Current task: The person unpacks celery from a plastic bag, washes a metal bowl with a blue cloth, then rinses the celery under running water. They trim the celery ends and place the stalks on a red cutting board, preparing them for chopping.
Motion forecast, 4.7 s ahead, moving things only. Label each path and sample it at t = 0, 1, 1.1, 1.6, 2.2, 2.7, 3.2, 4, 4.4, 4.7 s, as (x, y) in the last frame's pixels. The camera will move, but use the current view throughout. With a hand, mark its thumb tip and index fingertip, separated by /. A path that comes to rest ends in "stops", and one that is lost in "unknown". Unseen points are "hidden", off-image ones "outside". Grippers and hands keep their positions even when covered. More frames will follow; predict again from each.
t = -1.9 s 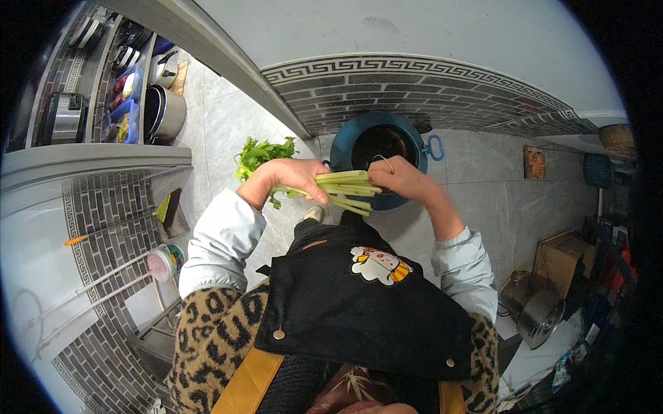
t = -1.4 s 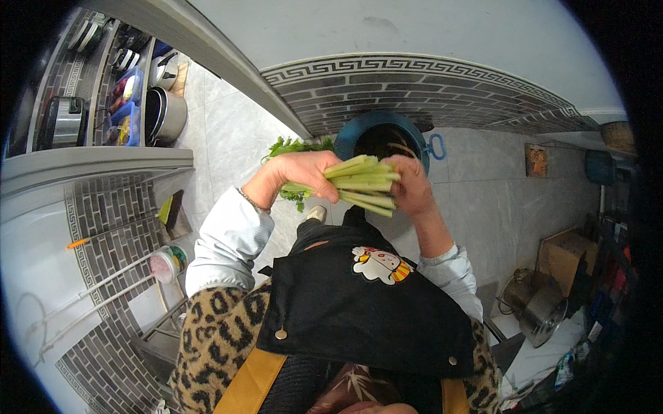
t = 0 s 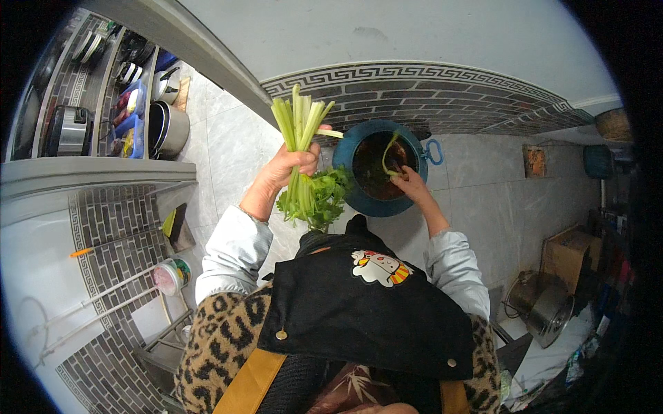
bunch of leafy celery: (299, 168) (346, 169) (352, 168) (397, 177) (442, 256) (450, 273) (427, 341) outside outside (196, 413)
left hand: (312, 157)/(326, 128) (382, 164)/(379, 152) (387, 165)/(387, 155) (427, 135)/(427, 121) (468, 175)/(497, 201) (482, 195)/(489, 186) (451, 222)/(460, 216) (317, 413)/(318, 412) outside outside
right hand: (398, 168)/(402, 161) (402, 115)/(387, 109) (402, 117)/(386, 116) (377, 188)/(394, 162) (431, 242)/(436, 240) (452, 258)/(451, 251) (451, 343)/(457, 339) outside outside outside

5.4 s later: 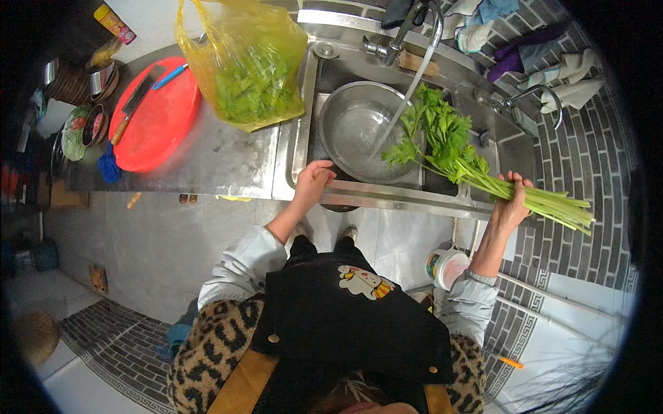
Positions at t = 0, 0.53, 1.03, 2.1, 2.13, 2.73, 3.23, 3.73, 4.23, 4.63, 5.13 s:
bunch of leafy celery: (482, 180) (494, 169) (503, 179) (500, 187) (501, 188) (495, 181) (498, 185) (481, 169) (373, 157) (376, 158) (378, 159)
left hand: (326, 171)/(330, 165) (320, 171)/(317, 168) (315, 171)/(312, 168) (314, 171)/(311, 170) (314, 171)/(311, 170) (316, 172)/(314, 171) (315, 172)/(313, 171) (318, 173)/(316, 172) (323, 173)/(320, 167) (367, 170)/(360, 148) (376, 174)/(373, 164)
right hand: (518, 181)/(524, 181) (522, 162)/(525, 160) (526, 173)/(529, 172) (525, 182)/(528, 181) (525, 183)/(528, 182) (519, 176)/(522, 175) (521, 179)/(524, 179) (500, 157)/(502, 154) (383, 154)/(388, 154) (406, 140)/(414, 134) (378, 158)/(373, 147)

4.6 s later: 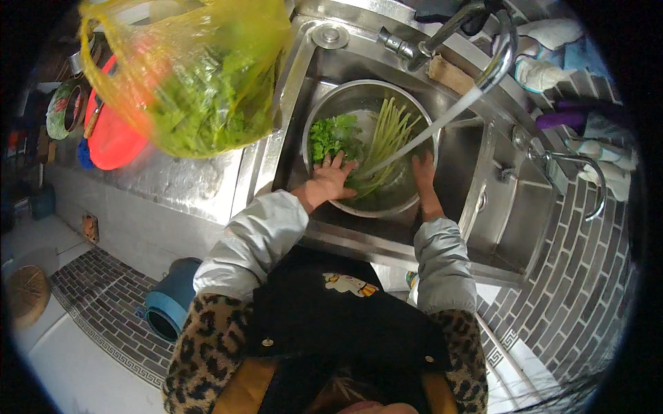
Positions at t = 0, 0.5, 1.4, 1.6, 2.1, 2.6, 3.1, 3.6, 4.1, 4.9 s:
left hand: (352, 194)/(352, 163) (364, 198)/(366, 180) (362, 136)/(364, 145) (360, 147)/(356, 154) (360, 102)/(371, 115) (357, 124)/(344, 123) (374, 146)/(371, 146) (370, 147)/(368, 143) (355, 133)/(355, 136) (360, 144)/(357, 146)
right hand: (414, 156)/(427, 150) (376, 168)/(375, 154) (380, 139)/(378, 143) (380, 145)/(385, 146) (365, 107)/(362, 107) (383, 138)/(392, 124) (376, 136)/(380, 133) (391, 135)/(389, 132) (377, 146)/(384, 143) (373, 154)/(380, 139)

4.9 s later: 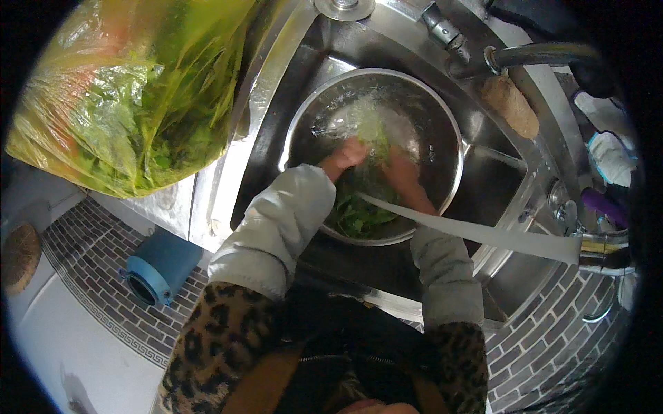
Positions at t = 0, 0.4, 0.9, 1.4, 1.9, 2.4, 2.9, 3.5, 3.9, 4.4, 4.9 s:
bunch of leafy celery: (373, 184) (382, 184) (385, 185) (380, 179) (379, 179) (379, 179) (389, 187) (395, 173) (388, 174) (371, 164) (383, 181)
left hand: (368, 141)/(364, 140) (380, 136)/(378, 137) (381, 139)/(382, 139) (375, 139)/(378, 133) (377, 134)/(377, 128) (378, 140)/(379, 139) (412, 161)/(415, 125) (380, 230)/(378, 223) (344, 158)/(359, 137) (328, 168)/(341, 151) (336, 180)/(346, 155)
right hand: (381, 157)/(394, 139) (388, 153)/(386, 146) (386, 159)/(388, 150) (388, 152)/(391, 145) (390, 145)/(394, 138) (388, 150)/(388, 141) (397, 158)/(400, 150) (425, 155)/(427, 156) (410, 151)/(418, 148) (386, 164)/(394, 158) (409, 161)/(404, 159)

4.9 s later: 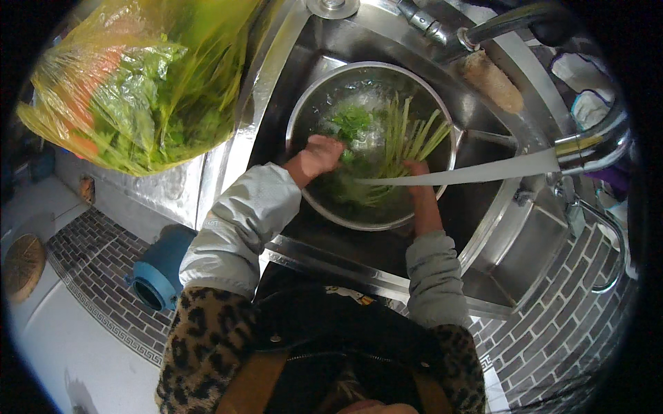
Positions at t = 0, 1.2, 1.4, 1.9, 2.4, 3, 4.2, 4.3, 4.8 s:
bunch of leafy celery: (381, 171) (448, 211) (494, 249) (396, 177) (374, 167) (558, 284) (553, 279) (556, 284) (567, 312)
left hand: (336, 172)/(344, 148) (329, 171)/(336, 151) (336, 168)/(344, 150) (350, 149)/(348, 121) (347, 188)/(350, 164) (329, 175)/(330, 148) (355, 220)/(361, 193) (392, 238)/(404, 213) (560, 293)/(563, 266)
right hand: (406, 151)/(401, 150) (483, 188)/(484, 177) (556, 233)/(556, 218) (426, 156)/(426, 154) (386, 150)/(390, 154) (618, 283)/(612, 277) (567, 275)/(581, 268) (566, 273)/(578, 271) (573, 305)/(586, 301)

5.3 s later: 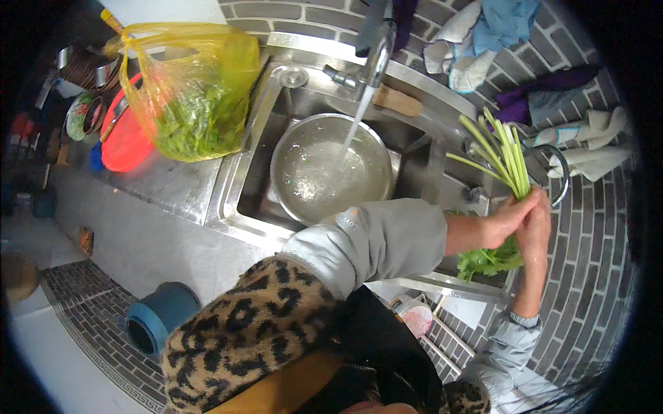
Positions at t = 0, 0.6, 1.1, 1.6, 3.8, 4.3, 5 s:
bunch of leafy celery: (518, 202) (532, 216) (547, 241) (547, 244) (457, 158) (449, 168) (358, 181)
left hand: (535, 191)/(537, 195) (542, 212)/(536, 201) (309, 68)/(316, 68) (336, 72)/(327, 67) (470, 150)/(466, 151) (451, 112)/(450, 114) (334, 123)/(337, 137)
right hand: (523, 207)/(527, 195) (523, 218)/(524, 210) (557, 213)/(555, 206) (554, 216)/(553, 214) (468, 176)/(475, 155) (438, 193)/(475, 171) (382, 211)/(388, 199)

